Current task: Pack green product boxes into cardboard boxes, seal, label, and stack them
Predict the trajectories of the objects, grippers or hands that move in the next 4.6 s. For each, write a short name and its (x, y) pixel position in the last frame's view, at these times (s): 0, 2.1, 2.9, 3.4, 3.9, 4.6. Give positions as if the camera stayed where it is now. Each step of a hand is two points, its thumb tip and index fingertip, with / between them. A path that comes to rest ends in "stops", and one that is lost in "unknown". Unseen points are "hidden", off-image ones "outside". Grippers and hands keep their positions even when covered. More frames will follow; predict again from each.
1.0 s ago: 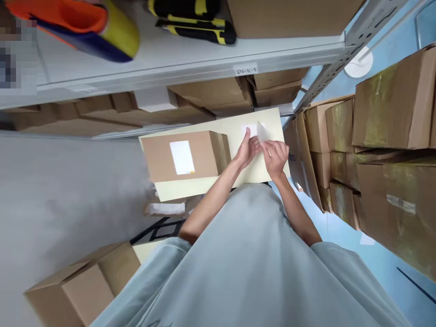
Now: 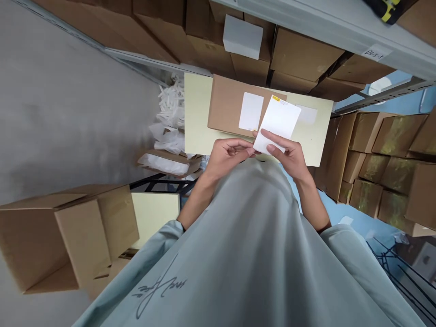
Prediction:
white shipping label with yellow mark: (277, 126) (232, 125) (231, 119) (247, 125) (251, 116) (252, 112)
left hand: (259, 151)/(254, 150) (165, 99)/(164, 98) (225, 118)/(219, 124) (239, 125)/(232, 128) (242, 115)/(239, 115) (244, 112)/(240, 112)
right hand: (266, 147)/(255, 130) (238, 130)/(247, 140) (241, 134)/(240, 139) (255, 125)/(258, 130) (258, 118)/(261, 122) (257, 114)/(261, 118)

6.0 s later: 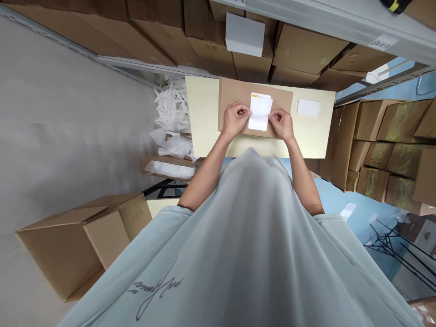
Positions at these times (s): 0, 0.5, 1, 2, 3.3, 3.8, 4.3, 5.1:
small taped cardboard box: (255, 109) (255, 109) (255, 109) (255, 109) (252, 114) (257, 112) (272, 148) (304, 199)
white shipping label with yellow mark: (260, 112) (259, 111) (258, 113) (258, 114) (257, 114) (263, 105) (283, 132) (326, 197)
left hand: (252, 114)/(249, 113) (256, 123)/(250, 115) (255, 112)/(249, 113) (259, 113)/(259, 97) (242, 125)/(236, 108) (223, 125)/(223, 122) (256, 145)/(252, 141) (303, 200)/(299, 193)
right hand: (267, 114)/(268, 117) (264, 121)/(268, 118) (265, 110)/(267, 118) (263, 113)/(259, 98) (269, 130)/(282, 116) (282, 139)/(288, 126) (303, 158)/(307, 143) (331, 229)/(330, 216)

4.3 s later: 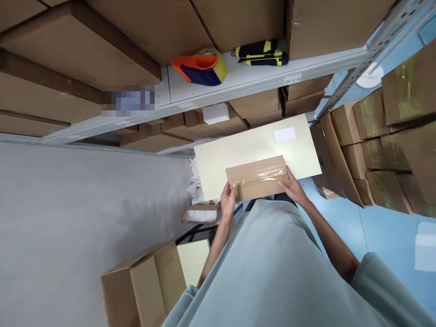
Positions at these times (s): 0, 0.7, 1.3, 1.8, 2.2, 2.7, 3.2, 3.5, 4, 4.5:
small taped cardboard box: (257, 178) (315, 224) (364, 218) (375, 189) stops
white shipping label with yellow mark: (255, 163) (333, 217) hidden hidden hidden hidden hidden hidden hidden hidden
left hand: (233, 181)/(235, 178) (304, 226)/(299, 218) (369, 226)/(366, 223) unknown
right hand: (279, 181)/(286, 165) (353, 263)/(354, 243) (401, 221)/(401, 219) (403, 187)/(405, 184) (395, 211)/(390, 208) (388, 231)/(382, 227) (381, 269)/(376, 260) (383, 266)/(377, 257) (366, 237)/(357, 232) (394, 237)/(386, 232)

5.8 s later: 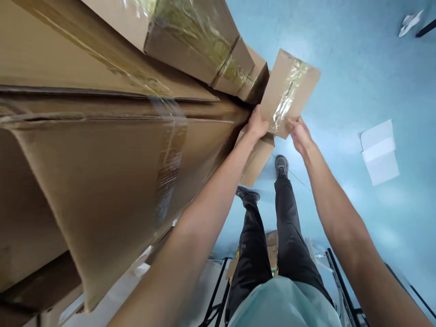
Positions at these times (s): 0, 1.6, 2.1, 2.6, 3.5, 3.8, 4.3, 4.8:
small taped cardboard box: (289, 93) (249, 173) (267, 142) (296, 93) (285, 106) stops
small taped cardboard box: hidden hidden (240, 150) (240, 150) (241, 161) (240, 155) (244, 157) (244, 157)
right hand: (285, 115)/(284, 110) (246, 143)/(252, 136) unknown

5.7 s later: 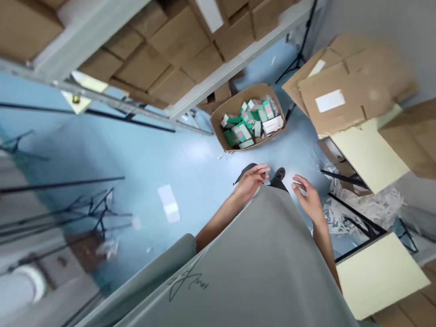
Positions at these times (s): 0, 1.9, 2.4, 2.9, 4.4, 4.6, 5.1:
green and pink product box: hidden (243, 145) (241, 138) (238, 122) (360, 296) (384, 309) outside
left hand: (263, 179)/(266, 166) (237, 147)/(237, 147) unknown

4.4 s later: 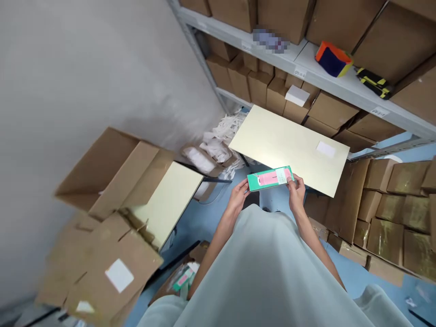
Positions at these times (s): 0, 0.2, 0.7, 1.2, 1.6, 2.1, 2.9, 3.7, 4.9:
green and pink product box: (270, 178) (269, 156) (275, 116) (267, 119) (260, 119) (267, 110) (258, 109) (259, 116) (257, 116)
left hand: (250, 182)/(250, 179) (251, 153)/(254, 156) (256, 102)/(262, 109) (267, 107)/(268, 105) (260, 109)/(261, 104) (253, 112)/(254, 111) (253, 124)/(248, 118) (252, 127)/(248, 124) (251, 128)/(247, 125)
right hand: (288, 178)/(290, 176) (286, 158)/(289, 160) (281, 129)/(282, 136) (265, 132)/(263, 141) (259, 133)/(273, 135) (263, 117)/(269, 124) (253, 114)/(268, 118) (258, 118)/(267, 123) (259, 118)/(275, 117)

